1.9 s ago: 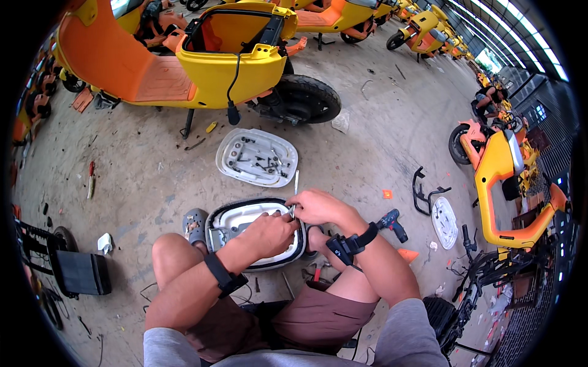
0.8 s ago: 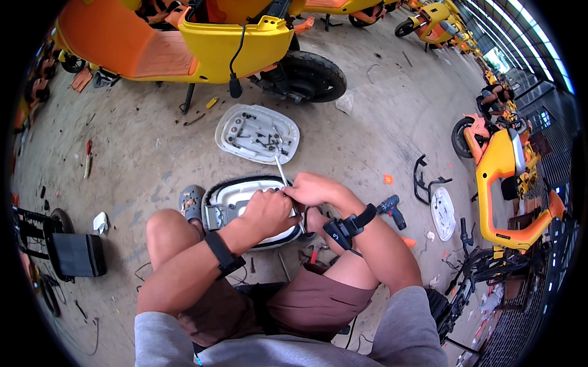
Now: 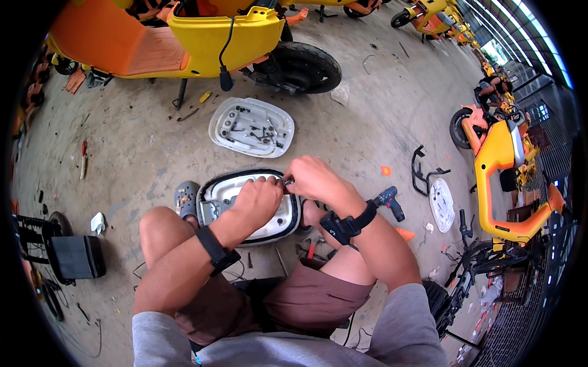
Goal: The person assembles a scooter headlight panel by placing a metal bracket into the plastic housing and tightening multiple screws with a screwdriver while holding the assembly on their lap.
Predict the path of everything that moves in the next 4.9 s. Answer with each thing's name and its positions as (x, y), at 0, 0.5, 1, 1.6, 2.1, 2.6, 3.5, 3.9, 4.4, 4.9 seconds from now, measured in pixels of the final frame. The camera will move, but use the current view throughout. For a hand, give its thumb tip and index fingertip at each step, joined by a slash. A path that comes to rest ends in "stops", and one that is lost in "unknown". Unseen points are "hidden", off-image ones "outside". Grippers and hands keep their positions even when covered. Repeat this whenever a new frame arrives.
silver T-handle socket wrench: (288, 183) (289, 177) (280, 179) (290, 179) (294, 184) (289, 187) (296, 198) (292, 204) (284, 195) (282, 196)
left hand: (269, 198)/(273, 191) (272, 186)/(281, 170) (276, 203)/(276, 194) (266, 200)/(265, 190) (273, 203)/(270, 197) (270, 204)/(267, 198) (271, 208)/(263, 204) (267, 206)/(261, 205) (265, 210)/(258, 206) (260, 211)/(252, 207)
right hand: (293, 185)/(292, 180) (290, 178)/(292, 167) (273, 174)/(281, 179) (299, 156)/(304, 143) (291, 163)/(298, 172) (282, 160)/(289, 169) (300, 216)/(290, 199) (299, 209)/(286, 195) (300, 197)/(293, 191) (294, 198)/(286, 191)

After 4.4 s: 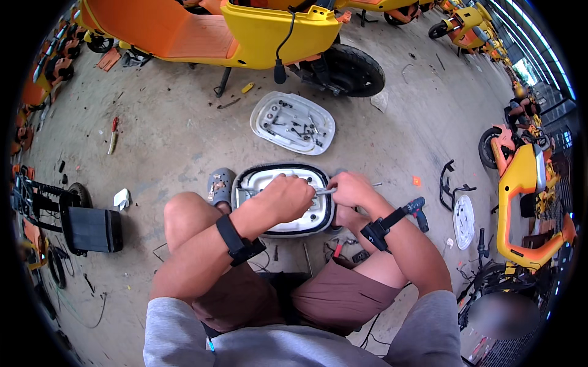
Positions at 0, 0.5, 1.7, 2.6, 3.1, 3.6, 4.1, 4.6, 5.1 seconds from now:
silver T-handle socket wrench: (325, 192) (324, 193) (309, 178) (321, 169) (322, 170) (324, 164) (329, 180) (331, 187) (329, 187)
left hand: (307, 204)/(300, 199) (302, 205)/(294, 200) (299, 201)/(294, 194) (304, 195)/(300, 186) (310, 195)/(308, 186) (307, 186)/(304, 176) (301, 192)/(299, 181) stops
right hand: (339, 196)/(332, 189) (333, 196)/(326, 188) (307, 179)/(313, 190) (313, 160)/(318, 181) (316, 160)/(320, 183) (316, 156)/(319, 179) (331, 145)/(332, 171) (331, 157)/(334, 182) (325, 163)/(330, 186)

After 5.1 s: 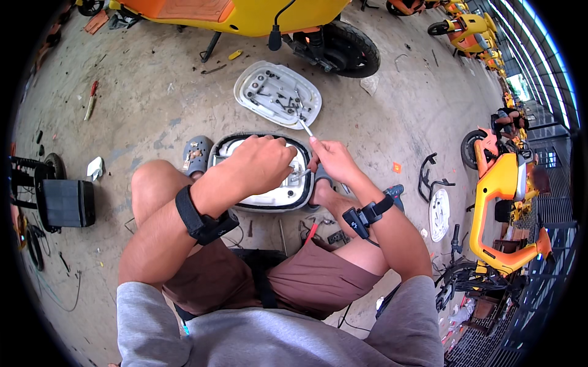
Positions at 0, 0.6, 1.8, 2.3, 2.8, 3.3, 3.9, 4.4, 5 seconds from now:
silver T-handle socket wrench: (314, 163) (323, 163) (320, 172) (326, 168) (327, 177) (322, 173) (327, 179) (332, 174) (319, 168)
left hand: (285, 170)/(284, 158) (285, 171)/(284, 159) (298, 181)/(300, 155) (331, 189)/(328, 154) (316, 171)/(317, 168) (322, 184)/(317, 169) (313, 182)/(313, 177) (309, 181)/(321, 179) (315, 180)/(309, 176)
right hand: (312, 138)/(313, 163) (320, 143)/(316, 143) (322, 173)/(337, 184) (331, 174)/(334, 186) (338, 177)/(338, 172) (330, 177)/(328, 177) (339, 179)/(338, 175) (342, 161)/(338, 157) (331, 182)/(334, 182)

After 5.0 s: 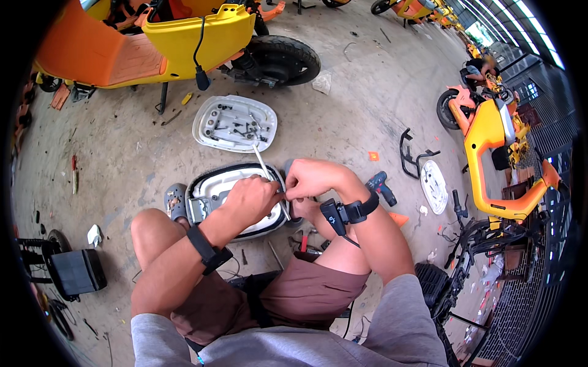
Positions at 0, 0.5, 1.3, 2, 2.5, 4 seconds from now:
silver T-handle socket wrench: (275, 186) (286, 199) (276, 190) (282, 192) (282, 189) (279, 180)
left hand: (275, 198)/(269, 196) (273, 182)/(274, 178) (269, 199)/(277, 198) (271, 188)/(276, 181) (265, 190)/(274, 179) (277, 194)/(275, 185)
right hand: (289, 196)/(294, 195) (291, 195)/(293, 189) (288, 178)/(286, 174) (291, 199)/(292, 195) (286, 178)/(285, 173) (288, 180)/(282, 176)

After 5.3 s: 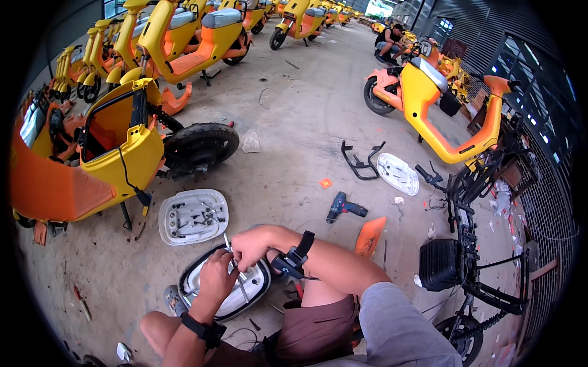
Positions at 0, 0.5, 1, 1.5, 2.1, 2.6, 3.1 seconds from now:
silver T-handle socket wrench: (235, 268) (240, 261) (252, 260) (243, 266) hidden hidden hidden
left hand: (236, 266)/(233, 253) (241, 267)/(237, 259) (238, 272)/(245, 266) (239, 270)/(239, 265) (202, 278)/(202, 273) (232, 312)/(237, 309) (207, 305)/(211, 302)
right hand: (242, 269)/(245, 264) (251, 251)/(249, 248) (260, 257)/(261, 253) (246, 274)/(245, 265) (240, 273)/(237, 269) (228, 277)/(224, 273) (230, 273)/(228, 270)

